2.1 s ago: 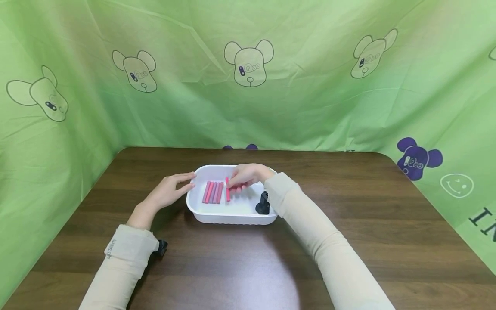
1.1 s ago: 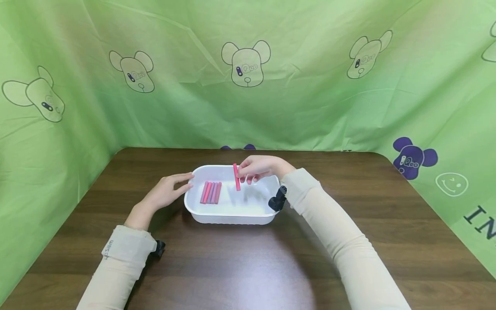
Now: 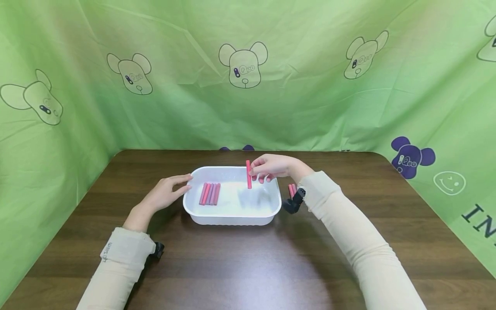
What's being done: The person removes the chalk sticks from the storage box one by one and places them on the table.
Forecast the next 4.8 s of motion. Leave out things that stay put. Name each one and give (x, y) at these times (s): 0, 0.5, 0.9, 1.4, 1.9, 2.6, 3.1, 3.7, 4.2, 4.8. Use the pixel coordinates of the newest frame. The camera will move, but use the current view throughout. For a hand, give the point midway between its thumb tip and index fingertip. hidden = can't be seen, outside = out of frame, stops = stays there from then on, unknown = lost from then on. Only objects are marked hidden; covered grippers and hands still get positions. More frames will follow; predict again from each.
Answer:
bright coral-pink chalk stick: (249, 174) (257, 176) (264, 178) (275, 178) (285, 179) (299, 185) (302, 190) (301, 192) stops
right hand: (264, 176) (272, 178) (279, 180) (290, 181) (300, 182) (314, 187) (318, 191) (315, 194) stops

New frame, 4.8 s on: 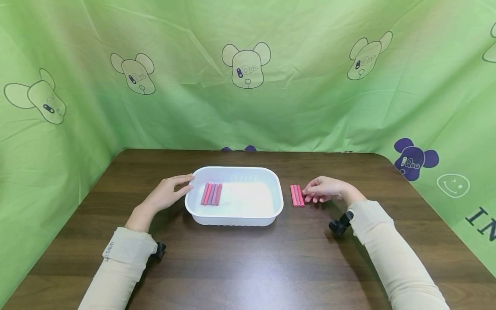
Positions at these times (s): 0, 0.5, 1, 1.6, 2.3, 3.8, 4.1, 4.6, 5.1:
right hand: (316, 195) (308, 185) (295, 182) (277, 175) (256, 172) (236, 189) (235, 192) stops

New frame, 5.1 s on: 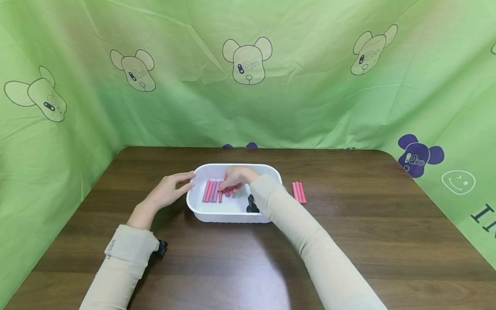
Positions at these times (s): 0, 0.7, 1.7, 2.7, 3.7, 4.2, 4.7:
dusty rose chalk stick: (221, 192) (225, 186) (237, 175) (256, 177) (276, 179) (290, 179) (301, 182)
right hand: (235, 192) (239, 187) (251, 176) (269, 178) (291, 181) (305, 181) (316, 185)

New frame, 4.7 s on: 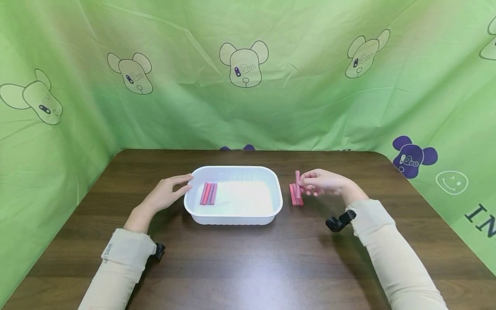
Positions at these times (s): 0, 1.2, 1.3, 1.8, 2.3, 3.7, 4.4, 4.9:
dusty rose chalk stick: (298, 183) (305, 192) stops
right hand: (313, 186) (318, 194) (318, 194) (317, 195) (317, 193) (270, 172) (250, 175) (240, 183)

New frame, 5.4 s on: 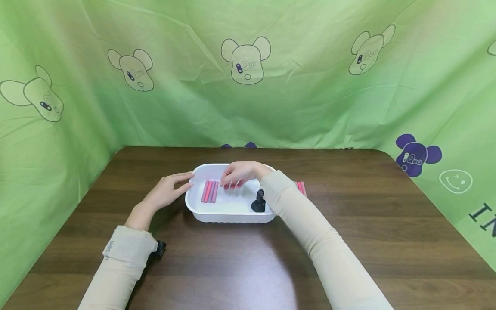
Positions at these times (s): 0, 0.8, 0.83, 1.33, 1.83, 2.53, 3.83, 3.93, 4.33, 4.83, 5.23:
light lilac-pink chalk stick: (215, 191) (215, 191) (215, 191) (215, 192) (216, 192) (218, 191) (231, 179) (232, 179) (239, 176) (247, 175) (253, 174)
right hand: (235, 186) (232, 191) (232, 191) (230, 192) (230, 192) (232, 192) (245, 180) (246, 179) (253, 178) (262, 176) (269, 176)

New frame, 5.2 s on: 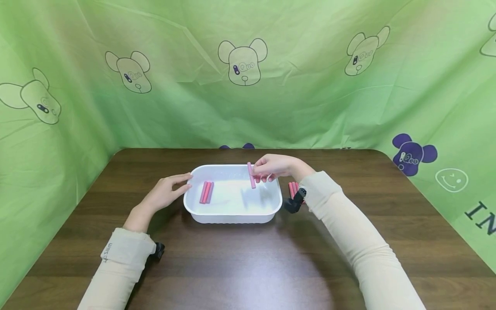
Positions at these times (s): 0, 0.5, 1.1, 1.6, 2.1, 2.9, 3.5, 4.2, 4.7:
light lilac-pink chalk stick: (251, 175) (265, 175) (278, 175) (291, 179) (304, 184) (308, 190) stops
right hand: (266, 177) (280, 177) (293, 178) (307, 181) (319, 186) (322, 192) (320, 193) (313, 184) (286, 174)

